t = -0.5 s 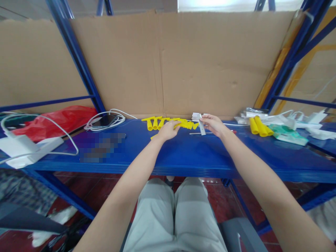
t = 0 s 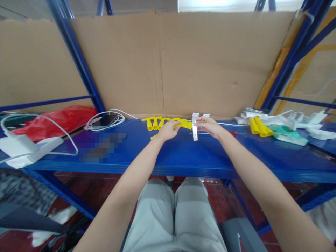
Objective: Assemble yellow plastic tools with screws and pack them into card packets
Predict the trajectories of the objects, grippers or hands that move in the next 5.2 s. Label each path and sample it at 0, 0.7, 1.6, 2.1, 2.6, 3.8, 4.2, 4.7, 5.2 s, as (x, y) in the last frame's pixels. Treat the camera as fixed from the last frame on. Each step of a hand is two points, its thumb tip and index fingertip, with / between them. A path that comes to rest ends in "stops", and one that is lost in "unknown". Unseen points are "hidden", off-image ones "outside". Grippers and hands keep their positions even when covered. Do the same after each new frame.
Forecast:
metal scraper blade: (195, 130) (194, 131) (189, 133) (189, 135) (193, 127) (188, 128) stops
left hand: (179, 126)/(181, 123) (179, 127)/(181, 123) (178, 126)/(181, 123) (179, 127)/(181, 123) (180, 127)/(183, 124) (186, 128)/(185, 129) (186, 127)/(186, 127) (186, 127)/(186, 127) (187, 130)/(187, 129)
right hand: (193, 125)/(195, 121) (194, 126)/(195, 122) (195, 133)/(196, 129) (197, 138)/(195, 138) (195, 132)/(195, 131) (189, 131)/(190, 130) (191, 133)/(191, 132) (192, 136)/(189, 133) (189, 131)/(190, 132)

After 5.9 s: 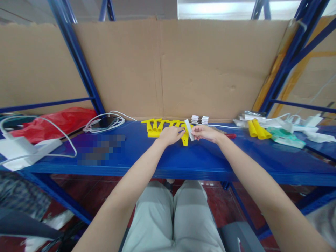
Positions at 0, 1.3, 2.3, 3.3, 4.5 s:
left hand: (184, 131)/(184, 128) (178, 127)/(175, 125) (182, 126)/(178, 124) (186, 129)/(175, 134) (186, 130)/(175, 137)
right hand: (189, 135)/(192, 135) (189, 134)/(192, 133) (183, 133)/(188, 135) (181, 132)/(187, 136) (184, 135)/(187, 137)

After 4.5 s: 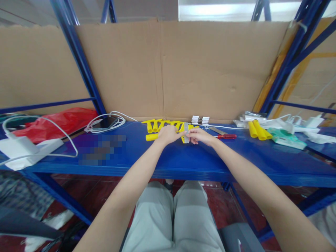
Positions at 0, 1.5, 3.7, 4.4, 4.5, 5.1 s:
yellow plastic scraper handle: (167, 135) (175, 138) (169, 138) stops
metal scraper blade: (186, 133) (196, 136) (187, 134) (190, 136) hidden hidden
left hand: (186, 131)/(176, 137) (186, 138)/(194, 134) (180, 138)/(187, 133) stops
right hand: (185, 136)/(188, 138) (192, 133)/(195, 134) unknown

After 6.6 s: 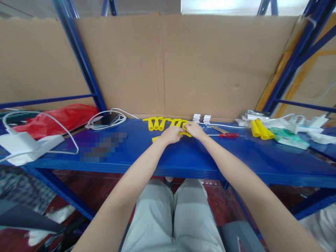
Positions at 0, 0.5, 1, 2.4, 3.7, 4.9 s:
right hand: (186, 125)/(183, 130) (184, 126)/(182, 131) (185, 125)/(183, 130) (187, 128)/(187, 125) (187, 138)/(190, 136) (183, 135)/(185, 136)

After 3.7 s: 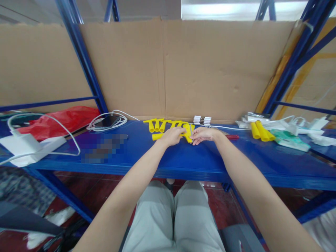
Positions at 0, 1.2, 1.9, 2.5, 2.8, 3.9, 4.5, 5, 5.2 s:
left hand: (181, 137)/(185, 133) (179, 133)/(183, 131) (178, 133)/(183, 130) (178, 132)/(182, 128) (178, 132)/(181, 129) (182, 136)/(189, 130) (185, 138)/(192, 133) stops
right hand: (188, 139)/(190, 138) (184, 137)/(186, 137) (185, 131)/(187, 133) (184, 128)/(187, 129) (183, 127)/(188, 129) (186, 130)/(189, 131) (192, 129)/(192, 130) (206, 131)/(201, 130) (205, 131)/(201, 130)

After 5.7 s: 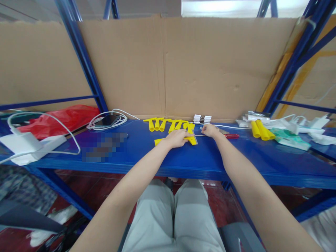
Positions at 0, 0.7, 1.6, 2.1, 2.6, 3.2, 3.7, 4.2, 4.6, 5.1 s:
small metal screw: (202, 130) (192, 131) (190, 132) (189, 131) (189, 131) (190, 132) stops
right hand: (202, 132)/(201, 132) (194, 131)/(192, 131) (193, 132)/(191, 132) (192, 133)/(190, 130) (191, 133)/(189, 128) (193, 133)/(191, 127) (195, 133)/(192, 127) (194, 133)/(192, 128) (193, 131)/(193, 129) (193, 132)/(193, 131)

